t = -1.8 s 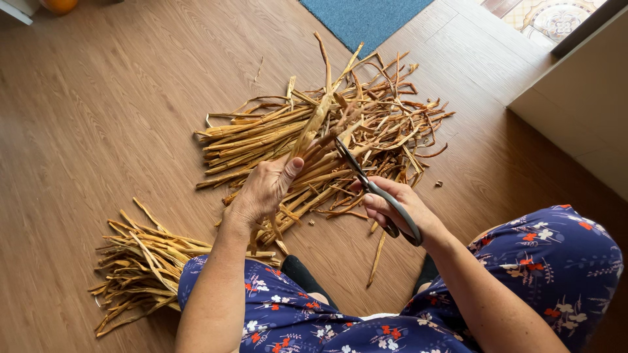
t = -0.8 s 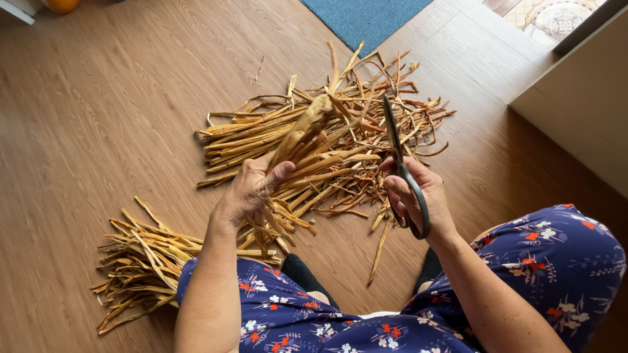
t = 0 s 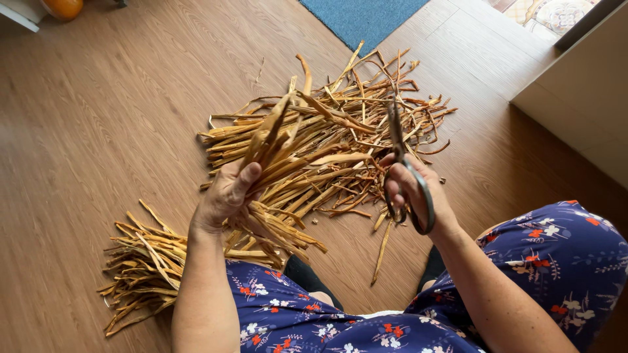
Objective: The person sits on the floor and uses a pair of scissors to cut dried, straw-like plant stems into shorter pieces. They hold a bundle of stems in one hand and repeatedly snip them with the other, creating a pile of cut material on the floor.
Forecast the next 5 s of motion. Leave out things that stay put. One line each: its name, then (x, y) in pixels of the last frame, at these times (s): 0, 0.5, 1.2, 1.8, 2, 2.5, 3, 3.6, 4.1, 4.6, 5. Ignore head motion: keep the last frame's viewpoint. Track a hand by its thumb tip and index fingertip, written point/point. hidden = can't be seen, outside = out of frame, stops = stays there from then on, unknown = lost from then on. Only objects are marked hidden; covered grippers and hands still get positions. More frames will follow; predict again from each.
scissors with dark gray handles: (400, 160) (362, 174) (375, 162) (370, 162) (371, 163) (375, 158) (368, 164) (369, 174) (360, 193) (364, 177) (386, 160)
bundle of dried stems: (250, 176) (230, 183) (241, 193) (246, 202) (243, 202) (233, 202) (237, 217) (225, 202) (236, 214) (227, 202) (204, 190)
left hand: (256, 166)/(276, 165) (223, 171)/(252, 169) (242, 192)/(263, 180) (246, 208)/(264, 202) (243, 206)/(262, 201) (230, 203)/(249, 202) (234, 228)/(253, 223) (220, 208)/(239, 201) (234, 219)/(255, 212) (223, 209)/(243, 204) (196, 187)/(223, 180)
right hand: (391, 167)/(381, 165) (362, 188)/(350, 183) (370, 173)/(358, 166) (366, 173)/(356, 172) (366, 175)/(361, 175) (375, 166)/(362, 172) (367, 173)/(357, 174) (365, 189)/(357, 188) (355, 210)/(351, 202) (360, 194)/(356, 191) (378, 175)/(369, 174)

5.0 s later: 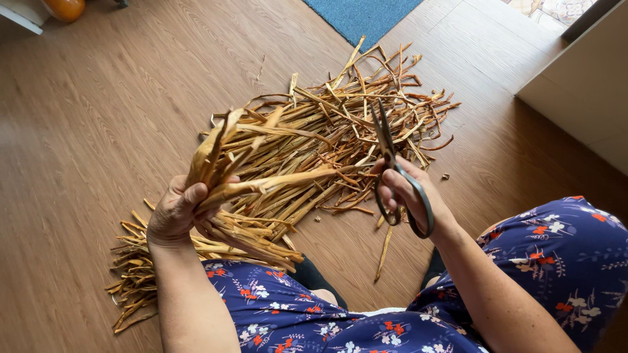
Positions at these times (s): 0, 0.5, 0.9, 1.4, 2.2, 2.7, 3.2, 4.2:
scissors with dark gray handles: (390, 161) (361, 176) (391, 162) (388, 165) (373, 173) (348, 186) (368, 178) (361, 182)
bundle of dried stems: (208, 191) (204, 198) (206, 195) (196, 182) (201, 185) (189, 185) (176, 186) (161, 200)
left hand: (200, 188)/(226, 181) (198, 198)/(223, 189) (202, 196)/(227, 186) (182, 171)/(208, 169) (186, 171)/(215, 171) (168, 169)/(206, 175) (151, 169)/(194, 169) (130, 182)/(177, 175)
right hand: (381, 176)/(372, 175) (359, 183)/(349, 184) (381, 167)/(374, 163) (378, 175)/(370, 177) (368, 181)/(357, 190) (351, 191)/(337, 198) (360, 184)/(353, 185) (349, 187)/(348, 183)

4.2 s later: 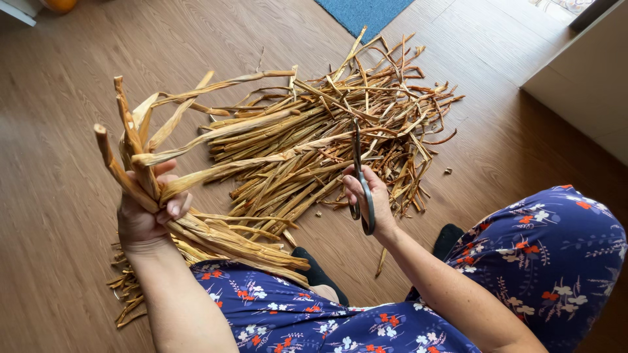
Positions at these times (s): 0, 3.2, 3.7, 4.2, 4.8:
scissors with dark gray handles: (358, 172) hidden (391, 91) (379, 86) (390, 77)
bundle of dried stems: (155, 194) (180, 290) hidden hidden hidden
left hand: (123, 176)/(170, 168) (217, 282)/(195, 308) (250, 206)/(238, 191) (268, 202)/(262, 185) (251, 164)/(250, 141)

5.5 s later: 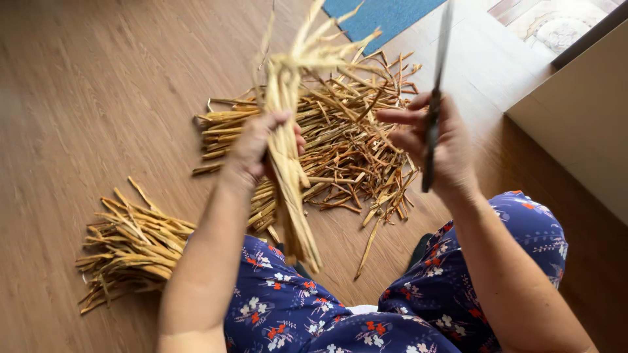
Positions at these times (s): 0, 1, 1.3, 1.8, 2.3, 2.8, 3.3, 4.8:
scissors with dark gray handles: (435, 108) (398, 109) (378, 136) (439, 102) (399, 106) (403, 104) (417, 100) (468, 88)
bundle of dried stems: (283, 142) (380, 119) (359, 141) (337, 151) (353, 150) (355, 150) (362, 149) (374, 169)
left hand: (287, 110)/(294, 122) (330, 140)/(327, 115) (371, 172)/(357, 115) (352, 166)/(345, 147) (363, 173)/(341, 133) (357, 156)/(363, 137) (360, 158)/(363, 141) (372, 197)/(372, 162)
right hand: (394, 134)/(413, 105) (365, 135)/(371, 113) (353, 152)/(350, 134) (405, 111)/(418, 99) (365, 128)/(386, 115) (377, 123)/(391, 108) (384, 120)/(405, 100) (427, 98)/(452, 85)

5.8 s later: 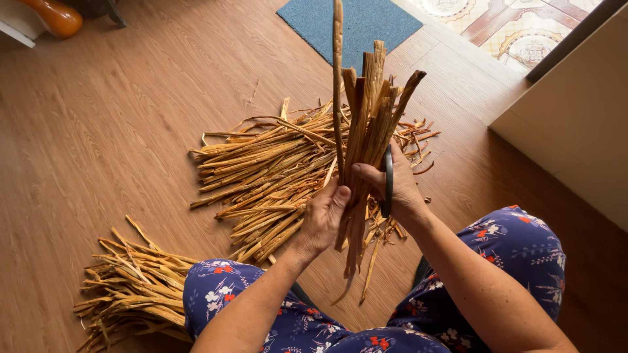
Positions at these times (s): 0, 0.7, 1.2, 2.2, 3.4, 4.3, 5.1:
scissors with dark gray handles: (389, 167) (382, 172) (393, 161) (382, 175) (385, 153) (412, 145) (409, 135)
bundle of dried stems: (361, 162) (359, 165) (369, 156) (363, 163) (334, 183) (334, 181) (351, 192)
left hand: (349, 194)/(354, 180) (347, 201)/(350, 191) (348, 213)/(346, 179) (352, 181)/(341, 146) (350, 197)/(355, 194) (348, 209)/(355, 193) (350, 197)/(359, 197)
right hand: (355, 165)/(364, 141) (349, 172)/(358, 143) (357, 165)/(364, 145) (357, 167)/(360, 153) (359, 172)/(371, 143) (385, 157)/(398, 125) (377, 157)/(393, 138)

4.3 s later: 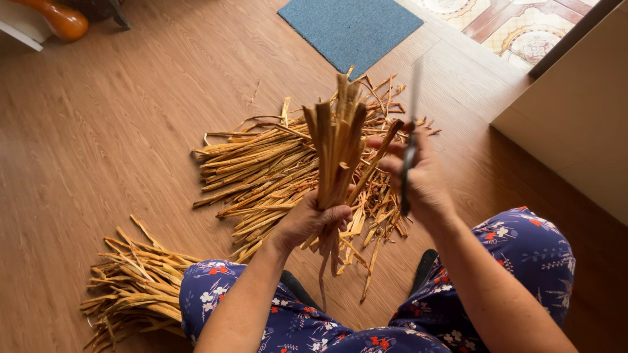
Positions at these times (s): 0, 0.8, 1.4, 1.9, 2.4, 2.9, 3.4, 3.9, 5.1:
scissors with dark gray handles: (411, 145) (409, 135) (427, 119) (402, 148) (378, 174) (428, 142) (383, 177) (391, 177) (380, 180)
bundle of dried stems: (335, 181) (352, 193) (361, 191) (348, 197) (354, 194) (329, 199) (329, 198) (330, 206) (303, 200)
left hand: (349, 210)/(356, 194) (351, 198)/(359, 198) (360, 214)/(371, 212) (357, 217)/(367, 213) (370, 226)/(372, 209) (345, 224)/(347, 195) (344, 223)/(341, 188) (343, 230)/(343, 190) (323, 196)/(322, 191)
right hand: (384, 157)/(397, 124) (377, 158)/(393, 138) (391, 143)/(410, 128) (396, 152)/(384, 129) (344, 192)/(349, 148) (399, 168)/(401, 117) (384, 199)/(377, 157) (389, 200)/(380, 161) (366, 198)/(366, 178)

